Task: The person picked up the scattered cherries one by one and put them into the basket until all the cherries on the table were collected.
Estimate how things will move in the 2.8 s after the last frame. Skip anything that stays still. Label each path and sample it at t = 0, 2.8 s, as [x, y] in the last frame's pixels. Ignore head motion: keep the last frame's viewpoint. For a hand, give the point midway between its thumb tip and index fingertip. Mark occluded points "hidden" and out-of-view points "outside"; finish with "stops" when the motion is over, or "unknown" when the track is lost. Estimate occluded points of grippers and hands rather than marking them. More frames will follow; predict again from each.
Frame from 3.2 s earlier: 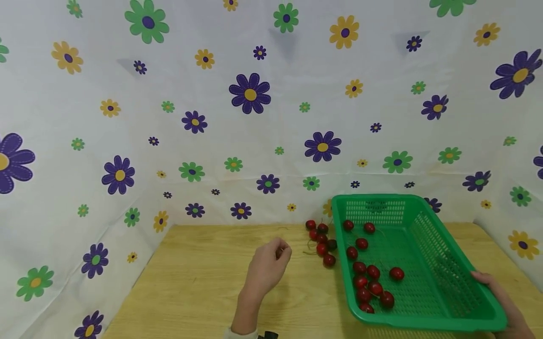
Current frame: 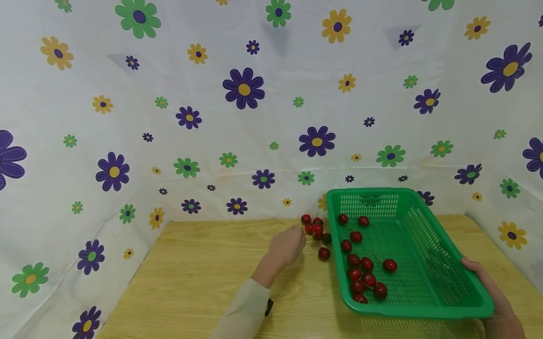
bright red cherry: [316, 232] [380, 274]
left hand: [293, 235] [283, 239]

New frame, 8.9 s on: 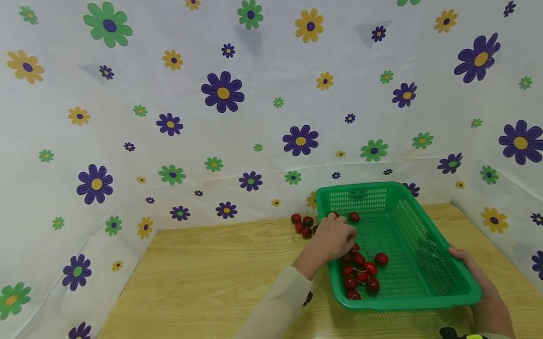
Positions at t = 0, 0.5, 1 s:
left hand: [337, 236] [300, 227] [270, 237]

